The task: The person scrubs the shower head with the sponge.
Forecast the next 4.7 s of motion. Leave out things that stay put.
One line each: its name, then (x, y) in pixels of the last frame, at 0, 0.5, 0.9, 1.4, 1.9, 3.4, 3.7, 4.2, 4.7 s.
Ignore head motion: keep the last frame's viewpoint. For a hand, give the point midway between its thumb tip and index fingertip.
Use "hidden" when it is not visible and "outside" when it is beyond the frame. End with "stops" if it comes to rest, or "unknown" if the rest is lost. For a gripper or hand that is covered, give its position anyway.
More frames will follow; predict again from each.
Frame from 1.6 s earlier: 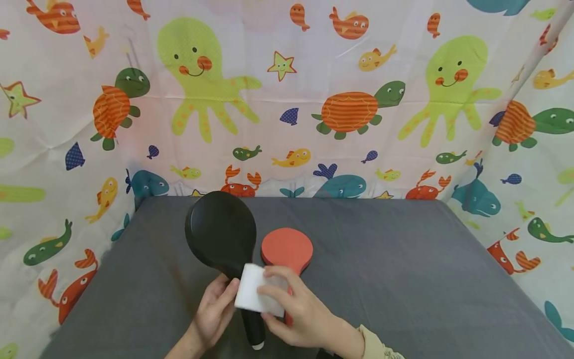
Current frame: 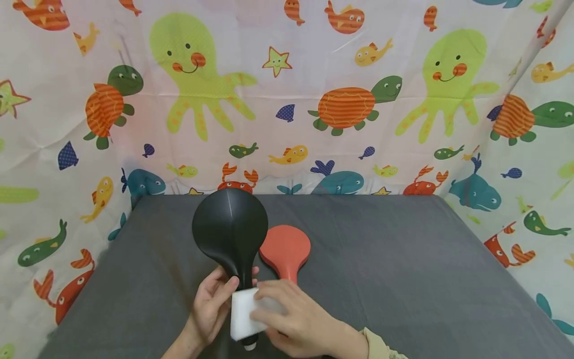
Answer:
black shower head: (234, 245) (224, 244) (234, 247) (226, 245) (243, 251) (205, 238) stops
white sponge: (251, 313) (259, 302) (261, 284) (270, 314) (278, 267) (266, 306) (243, 330) (267, 301) (261, 320)
left hand: (243, 269) (238, 266) (245, 273) (240, 267) (252, 280) (222, 257) (219, 252) stops
right hand: (259, 317) (264, 308) (266, 293) (273, 317) (280, 268) (266, 310) (251, 337) (270, 311) (266, 326)

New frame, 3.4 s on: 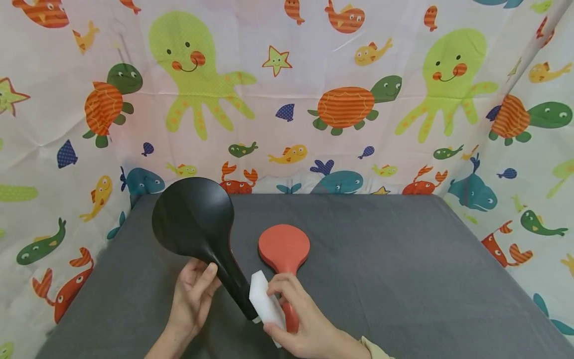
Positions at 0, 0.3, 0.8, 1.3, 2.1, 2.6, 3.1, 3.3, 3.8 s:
black shower head: (205, 237) (205, 241) (204, 241) (205, 241) (202, 242) (203, 243) (212, 243) (220, 246) hidden
white sponge: (265, 305) (242, 329) (266, 300) (261, 319) (244, 324) (234, 341) (276, 291) (298, 282) hidden
right hand: (266, 309) (251, 336) (269, 310) (265, 325) (252, 332) (245, 356) (282, 301) (301, 288) unknown

